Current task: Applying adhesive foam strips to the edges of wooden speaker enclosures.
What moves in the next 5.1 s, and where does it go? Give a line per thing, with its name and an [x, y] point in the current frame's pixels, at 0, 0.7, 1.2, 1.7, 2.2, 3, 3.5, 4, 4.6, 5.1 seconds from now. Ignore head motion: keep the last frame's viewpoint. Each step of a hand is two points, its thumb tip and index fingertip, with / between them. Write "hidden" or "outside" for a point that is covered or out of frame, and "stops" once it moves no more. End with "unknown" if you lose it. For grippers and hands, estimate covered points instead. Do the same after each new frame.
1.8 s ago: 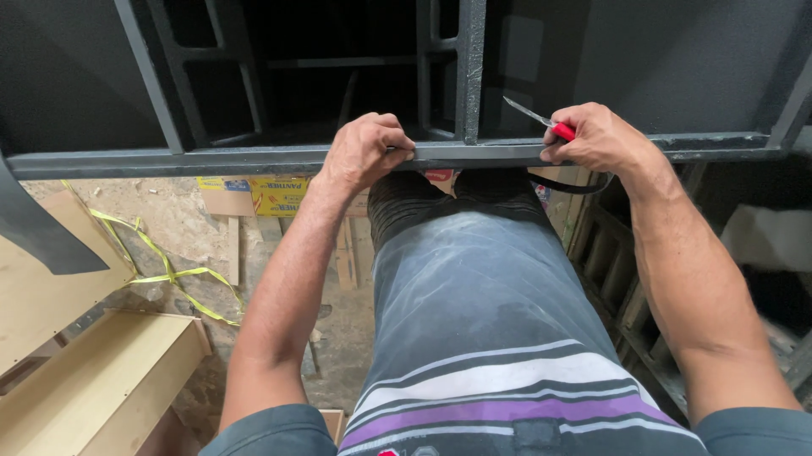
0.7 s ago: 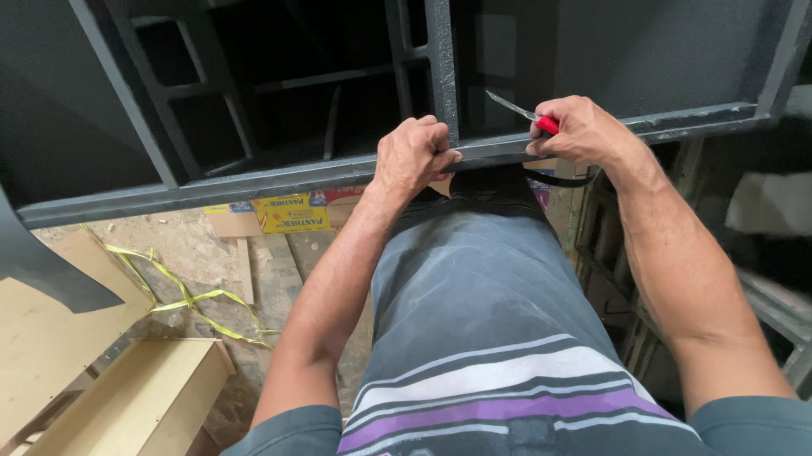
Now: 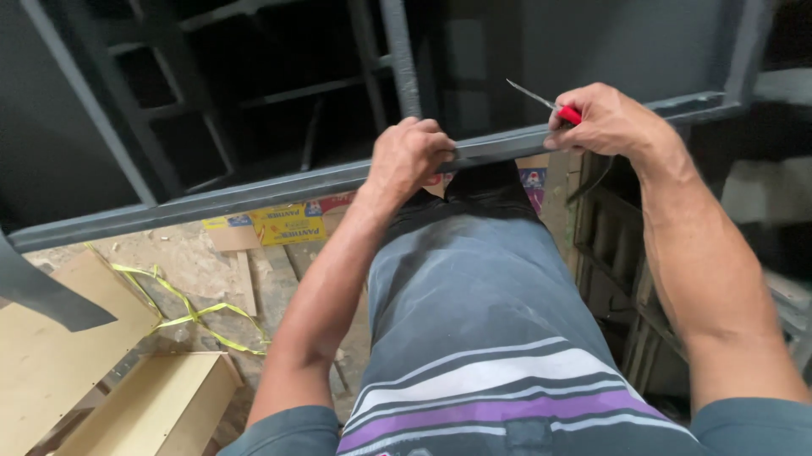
red utility knife: [562, 110] [736, 80] [749, 74] [759, 72] [769, 74] stops
long gray foam strip: [488, 146] [531, 136] [540, 134] [543, 133] [562, 131] [488, 147] [505, 144] [526, 138] [549, 132] [550, 133]
left hand: [449, 156]/[449, 150] [478, 150]/[472, 142] [496, 146]/[493, 139] [521, 141]/[518, 133] [555, 136]/[554, 129] [589, 131]/[590, 122] [627, 123]/[626, 115] [670, 113]/[666, 108] [707, 107]/[706, 98] [734, 100]/[722, 94]
right hand: [547, 145]/[558, 134] [709, 111]/[709, 102] [721, 108]/[726, 100] [731, 105]/[743, 95] [741, 105]/[754, 96] [743, 107]/[757, 97] [745, 105]/[761, 93] [743, 105]/[762, 90] [749, 103]/[770, 88] [748, 101]/[777, 85]

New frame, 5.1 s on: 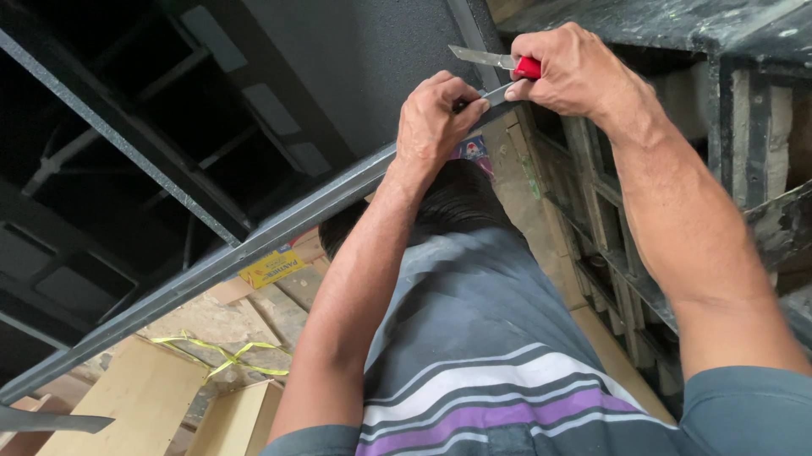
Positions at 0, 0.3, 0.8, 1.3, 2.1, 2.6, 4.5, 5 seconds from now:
red utility knife: [520, 65] [518, 64] [561, 177] [519, 157] [519, 159] [515, 153] [525, 156] [560, 155]
long gray foam strip: [311, 206] [306, 210] [260, 233] [242, 243] [253, 236] [266, 230] [290, 222] [276, 217]
left hand: [484, 104]/[474, 99] [489, 99]/[475, 98] [536, 67]/[533, 30] [533, 80]/[529, 60] [541, 82]/[528, 64] [547, 80]/[530, 64] [537, 39]/[563, 39] [490, 96]/[462, 85]
right hand: [507, 95]/[528, 68] [505, 91]/[530, 66] [555, 188]/[569, 159] [521, 177]/[526, 133] [522, 178]/[524, 133] [518, 174]/[519, 132] [539, 187]/[535, 138] [543, 183]/[566, 142]

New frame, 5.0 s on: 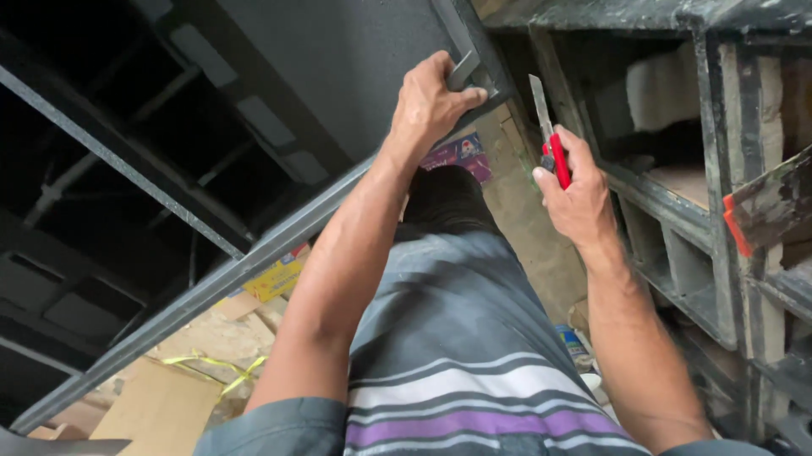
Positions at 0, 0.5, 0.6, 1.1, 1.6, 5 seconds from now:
red utility knife: [553, 144] [567, 146] [544, 146] [325, 159] [121, 389] hidden
short gray foam offcut: [463, 68] [439, 85] [390, 134] hidden hidden hidden
left hand: [479, 92]/[450, 83] [458, 106]/[428, 99] [401, 151]/[390, 145] [346, 371]/[339, 373] [170, 434]/[191, 408] outside
right hand: [538, 174]/[558, 131] [529, 161]/[542, 151] [507, 156]/[521, 155] [318, 185]/[318, 169] [124, 397]/[123, 389] unknown

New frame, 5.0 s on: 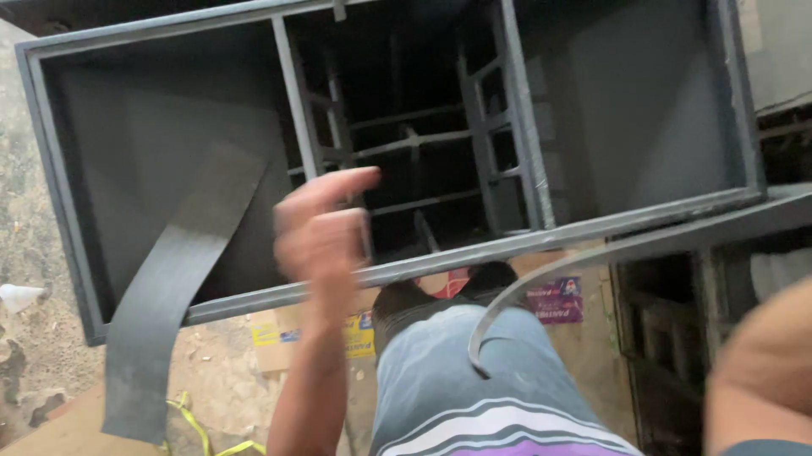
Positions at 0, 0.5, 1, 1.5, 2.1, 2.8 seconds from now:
red utility knife: hidden [717, 87] [591, 40] outside outside outside
long gray foam strip: hidden [671, 163] [583, 147] [539, 102] [535, 84] [537, 83]
left hand: [335, 225]/[343, 186] [658, 97]/[654, 89] [551, 28]/[543, 25] outside outside outside

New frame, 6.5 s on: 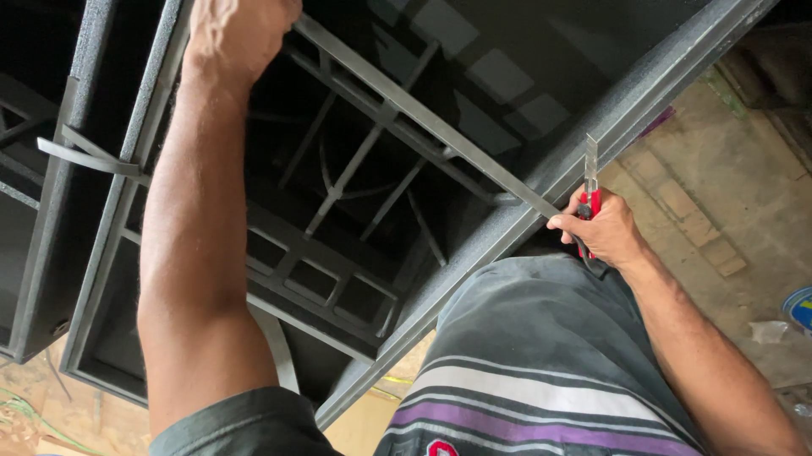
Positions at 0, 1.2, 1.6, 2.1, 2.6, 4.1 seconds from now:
long gray foam strip: [438, 127] [449, 140] [460, 149] [416, 117] [422, 121] [450, 140]

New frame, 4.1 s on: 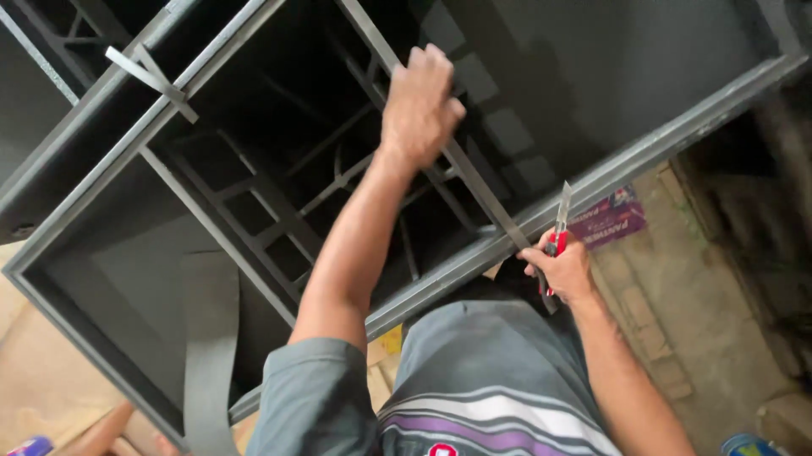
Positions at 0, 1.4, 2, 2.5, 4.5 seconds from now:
red utility knife: [560, 237] [555, 201] [551, 201] [551, 204] [497, 208]
long gray foam strip: [457, 158] [477, 183] [477, 183] [479, 184] [416, 102]
left hand: [457, 109]/[445, 57] [519, 237]/[535, 246] [520, 237]/[536, 248] [521, 236]/[537, 248] [514, 360]/[501, 352]
right hand: [526, 252]/[537, 253] [570, 209]/[546, 199] [564, 208]/[541, 197] [563, 212]/[543, 201] [502, 233]/[509, 202]

